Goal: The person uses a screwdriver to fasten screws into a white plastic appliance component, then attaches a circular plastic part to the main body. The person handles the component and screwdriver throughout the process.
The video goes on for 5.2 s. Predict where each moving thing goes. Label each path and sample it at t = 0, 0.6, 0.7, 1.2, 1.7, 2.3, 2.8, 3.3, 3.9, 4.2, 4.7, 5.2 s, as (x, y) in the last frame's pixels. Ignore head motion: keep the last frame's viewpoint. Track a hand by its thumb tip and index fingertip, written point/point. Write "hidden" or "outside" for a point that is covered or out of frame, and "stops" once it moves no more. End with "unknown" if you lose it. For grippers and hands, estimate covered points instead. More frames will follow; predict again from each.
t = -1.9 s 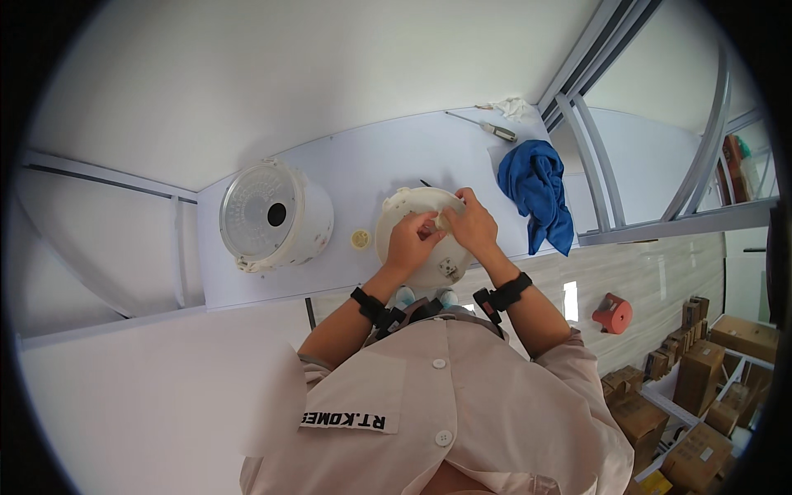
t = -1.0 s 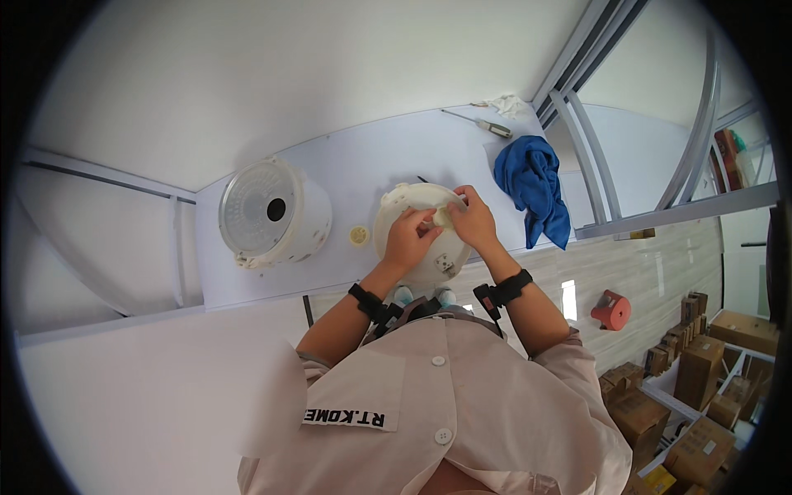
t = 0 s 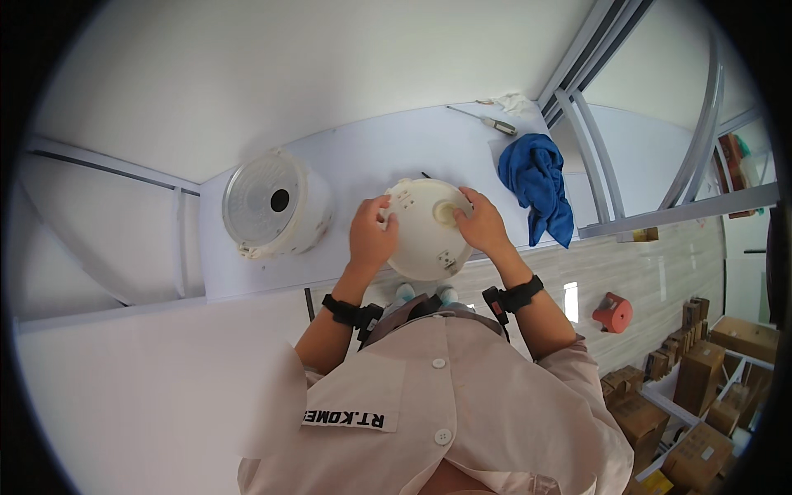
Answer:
small cream circular plastic cap: (362, 225) (362, 223) (361, 217) (448, 220) (467, 225) (479, 224) (479, 213) (463, 209) (463, 209) (454, 213) (450, 215) (448, 216)
left hand: (393, 219)/(388, 196) (368, 232)/(357, 213) (370, 227)/(357, 207) (452, 236)/(447, 205) (460, 240)/(462, 212) (452, 242)/(448, 206) (449, 237)/(442, 206) stops
right hand: (455, 211)/(461, 190) (463, 215)/(471, 191) (467, 215)/(475, 190) (458, 224)/(448, 208) (476, 227)/(467, 212) (489, 215)/(479, 202) (480, 212)/(477, 196) (468, 217)/(464, 196) (469, 220)/(467, 199) (460, 225)/(458, 202) (455, 225)/(455, 206) (453, 225)/(455, 211)

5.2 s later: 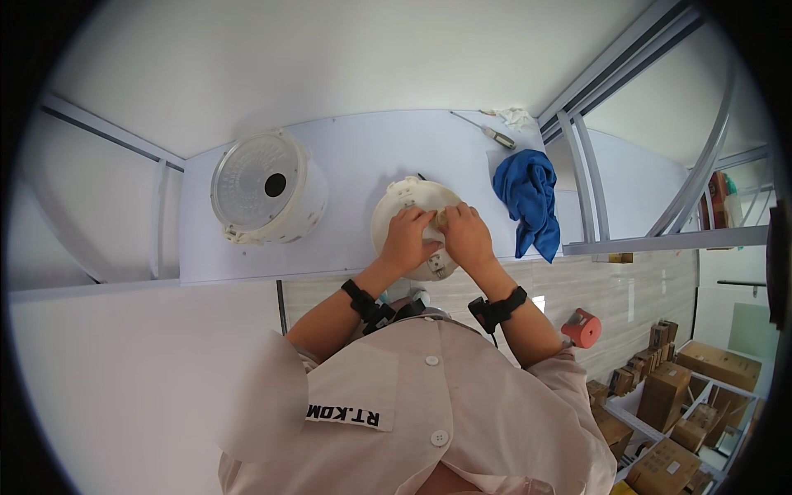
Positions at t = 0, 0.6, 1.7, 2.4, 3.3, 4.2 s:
white round cooker lid: (420, 228) (419, 228) (417, 225) (442, 179) (395, 199) (263, 194)
small cream circular plastic cap: (441, 220) (439, 221) (440, 215) (465, 171) hidden hidden
left hand: (437, 246)/(434, 214) (438, 245)/(434, 213) (446, 243)/(430, 209) (445, 227)/(451, 209) (387, 256)/(313, 182) (247, 257)/(206, 178)
right hand: (443, 229)/(447, 216) (438, 225)/(451, 217) (464, 222)/(463, 206) (478, 197)/(494, 164) (437, 183)/(446, 147) (334, 165)/(356, 133)

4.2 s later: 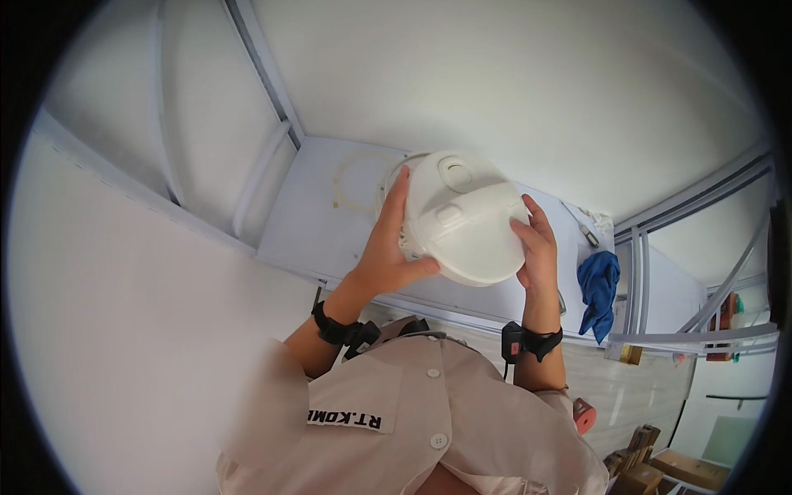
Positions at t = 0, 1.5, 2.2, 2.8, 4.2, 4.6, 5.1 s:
white round cooker lid: (465, 218) (423, 186) (433, 194) stops
white rice cooker body: (398, 210) (418, 250) stops
left hand: (441, 267)/(406, 172) (383, 182)/(363, 153) (396, 191)/(384, 153) (401, 202)/(384, 156) (401, 203)/(389, 158) (397, 202)/(388, 159) (395, 196)/(377, 164)
right hand: (511, 219)/(519, 198) (447, 223)/(484, 202) (438, 241)/(479, 205) (436, 245)/(470, 212) (460, 228)/(476, 215) (460, 224)/(480, 193) (458, 225)/(479, 195)

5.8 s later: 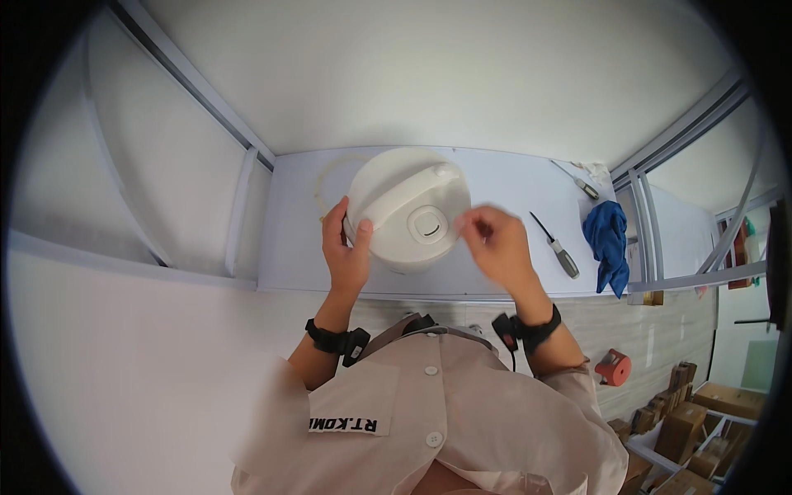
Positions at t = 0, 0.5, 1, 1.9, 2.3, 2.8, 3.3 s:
left hand: (364, 221)/(342, 199) (372, 217)/(347, 194) (375, 212)/(351, 188) stops
right hand: (455, 225)/(462, 215) (458, 174)/(451, 158) (465, 181)/(459, 164) (462, 161)/(452, 157) (466, 166)/(452, 165) (466, 165)/(453, 165) (476, 180)/(476, 167)

